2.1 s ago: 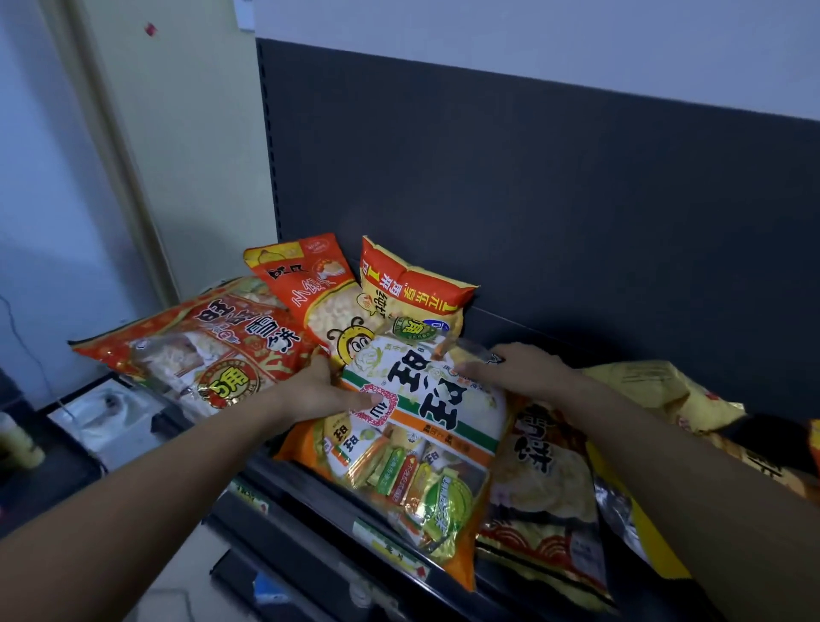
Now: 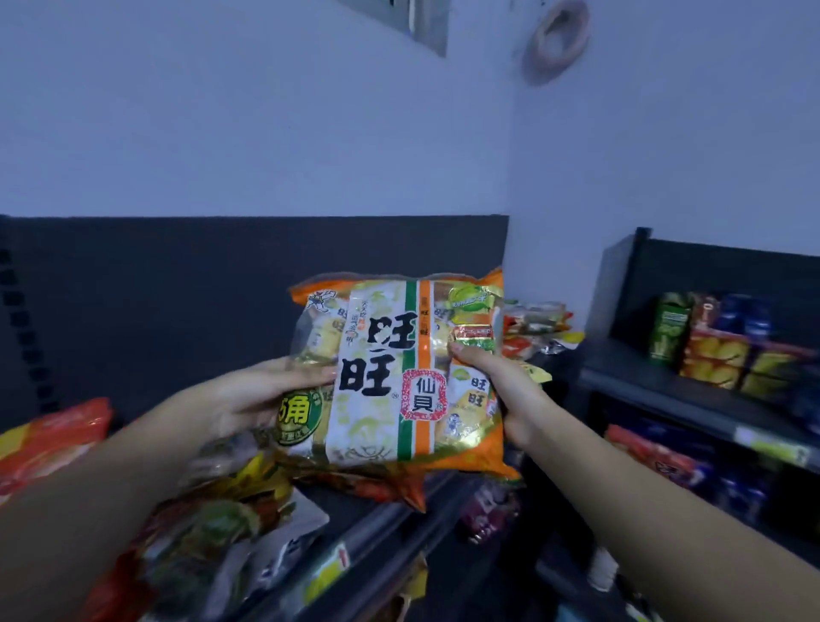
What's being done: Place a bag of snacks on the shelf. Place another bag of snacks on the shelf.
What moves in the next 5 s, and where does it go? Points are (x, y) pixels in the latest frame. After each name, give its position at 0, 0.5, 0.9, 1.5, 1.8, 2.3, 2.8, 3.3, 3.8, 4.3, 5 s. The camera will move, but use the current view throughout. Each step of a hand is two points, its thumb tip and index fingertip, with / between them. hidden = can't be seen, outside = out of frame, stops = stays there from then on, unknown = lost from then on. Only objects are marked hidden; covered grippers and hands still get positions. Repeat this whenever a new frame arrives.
orange and white rice cracker bag: (395, 378) (471, 336) (505, 285) (540, 271) (527, 291) (532, 290) (514, 278) (495, 270) (498, 284) stops
yellow potato chip bag: hidden hidden hidden hidden hidden hidden (553, 301) (553, 301) (555, 307) (573, 279) (531, 233)
right hand: (443, 351)/(439, 352) (509, 335)/(510, 335) (537, 287)/(542, 287) (563, 267)/(573, 268) (548, 288)/(556, 293) (557, 290)/(559, 310) (548, 264)/(541, 269) (572, 314)/(574, 315) (549, 313)/(552, 320) (574, 285)/(586, 281) (546, 222)/(541, 227)

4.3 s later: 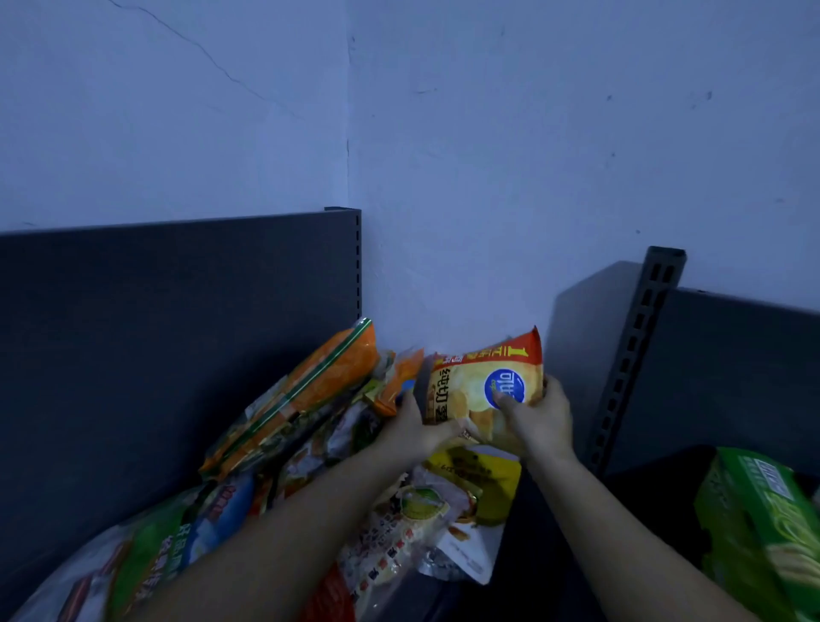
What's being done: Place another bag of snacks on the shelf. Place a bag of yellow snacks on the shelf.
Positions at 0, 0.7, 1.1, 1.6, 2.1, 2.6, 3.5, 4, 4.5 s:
yellow potato chip bag: (484, 391) (255, 326) hidden hidden hidden hidden hidden hidden hidden
yellow walnut pouch: (477, 503) (477, 503) (477, 503) (477, 503) (477, 503) (477, 503) (467, 492) (488, 379) (180, 446)
left hand: (465, 418)/(429, 393) (196, 307)/(214, 305) unknown
right hand: (493, 390)/(521, 376) (325, 269)/(331, 278) unknown

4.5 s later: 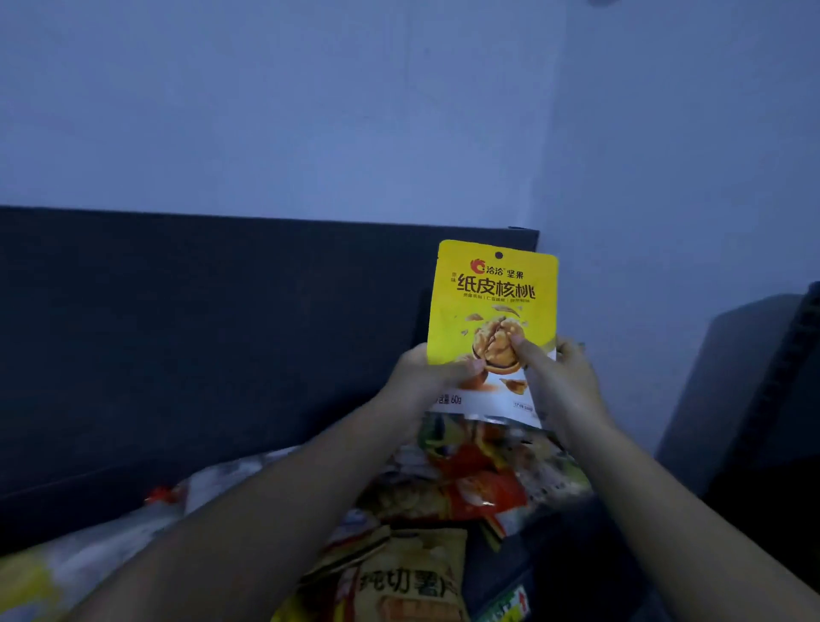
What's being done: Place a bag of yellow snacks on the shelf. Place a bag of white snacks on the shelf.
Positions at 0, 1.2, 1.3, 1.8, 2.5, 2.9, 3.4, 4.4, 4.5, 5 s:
yellow walnut pouch: (492, 333) outside outside outside stops
clear bag of white snack packets: (392, 441) (392, 441) (392, 441) (392, 441) (402, 402) (469, 299) (547, 348) (553, 355) stops
red-orange mini bun snack bag: (455, 496) (455, 496) (455, 496) (455, 496) (455, 496) (455, 496) (455, 496) (429, 481) (427, 481) (430, 474)
left hand: (481, 368)/(472, 355) outside outside (333, 457)/(314, 419) (392, 427)/(373, 396) (452, 315)/(437, 280) (534, 362)/(519, 324) (380, 502)/(367, 481) (393, 505)/(381, 488) (393, 515)/(370, 454)
right hand: (515, 328)/(524, 342) outside outside (370, 446)/(381, 429) (430, 402)/(433, 377) (505, 296)/(501, 272) (574, 363)/(581, 333) (457, 531)/(474, 477) (465, 520)/(484, 476) (474, 483)/(483, 474)

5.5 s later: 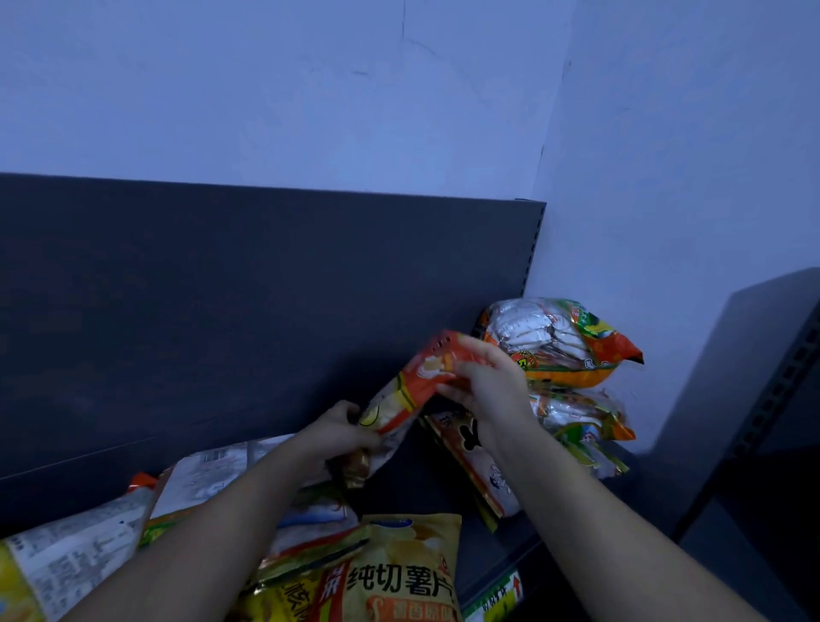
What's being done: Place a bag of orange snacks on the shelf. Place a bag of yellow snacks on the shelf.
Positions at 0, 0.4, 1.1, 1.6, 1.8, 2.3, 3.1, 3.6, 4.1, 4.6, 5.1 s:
red-orange mini bun snack bag: (407, 400) (322, 304) outside hidden hidden hidden hidden hidden hidden hidden hidden
left hand: (390, 445)/(369, 415) (350, 409)/(299, 309) outside unknown
right hand: (453, 364)/(448, 340) (353, 253)/(373, 209) outside unknown

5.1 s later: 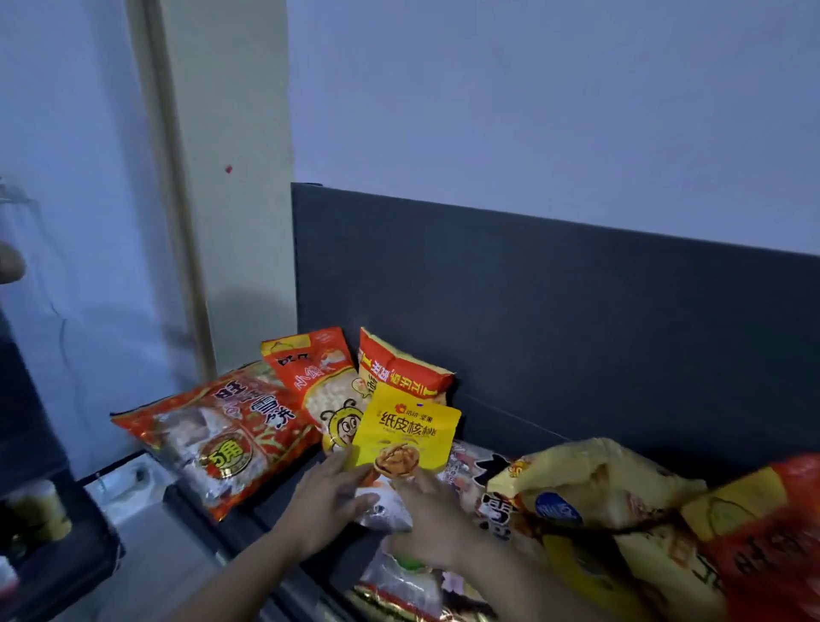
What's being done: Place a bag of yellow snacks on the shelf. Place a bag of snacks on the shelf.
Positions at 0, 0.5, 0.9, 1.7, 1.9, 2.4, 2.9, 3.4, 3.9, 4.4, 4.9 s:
yellow walnut pouch: (400, 451) (392, 474) stops
yellow potato chip bag: hidden hidden hidden hidden hidden hidden hidden hidden outside (652, 534) (711, 445)
left hand: (376, 487)/(373, 455) (532, 483)/(544, 439) outside unknown
right hand: (380, 534)/(387, 462) (519, 503)/(520, 449) outside unknown

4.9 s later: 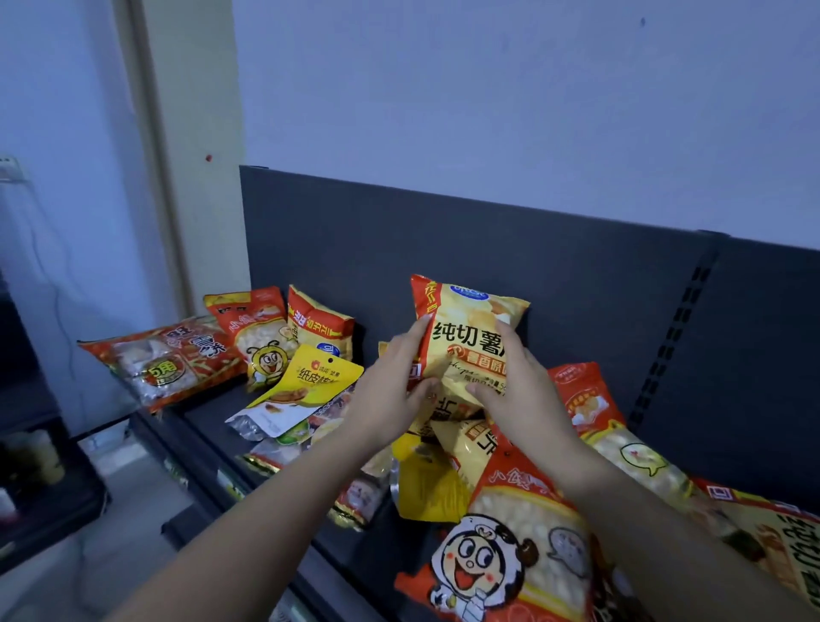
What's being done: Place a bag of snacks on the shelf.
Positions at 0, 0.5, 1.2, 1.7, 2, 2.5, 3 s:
yellow potato chip bag: (466, 340) (336, 317) (342, 365) (347, 376) stops
red snow cracker bag: (167, 359) (167, 359) (167, 359) (166, 359) (168, 355) (147, 340) (93, 297)
left hand: (438, 374)/(424, 305) (312, 340)/(305, 290) (318, 395)/(323, 344) (147, 337)/(160, 320) (132, 348)/(164, 330) (114, 344)/(142, 314) (52, 310)/(69, 266)
right hand: (465, 380)/(493, 313) (327, 339)/(356, 286) (328, 375)/(349, 377) (144, 360)/(214, 349) (134, 352)/(223, 340) (109, 338)/(188, 323) (53, 302)/(156, 263)

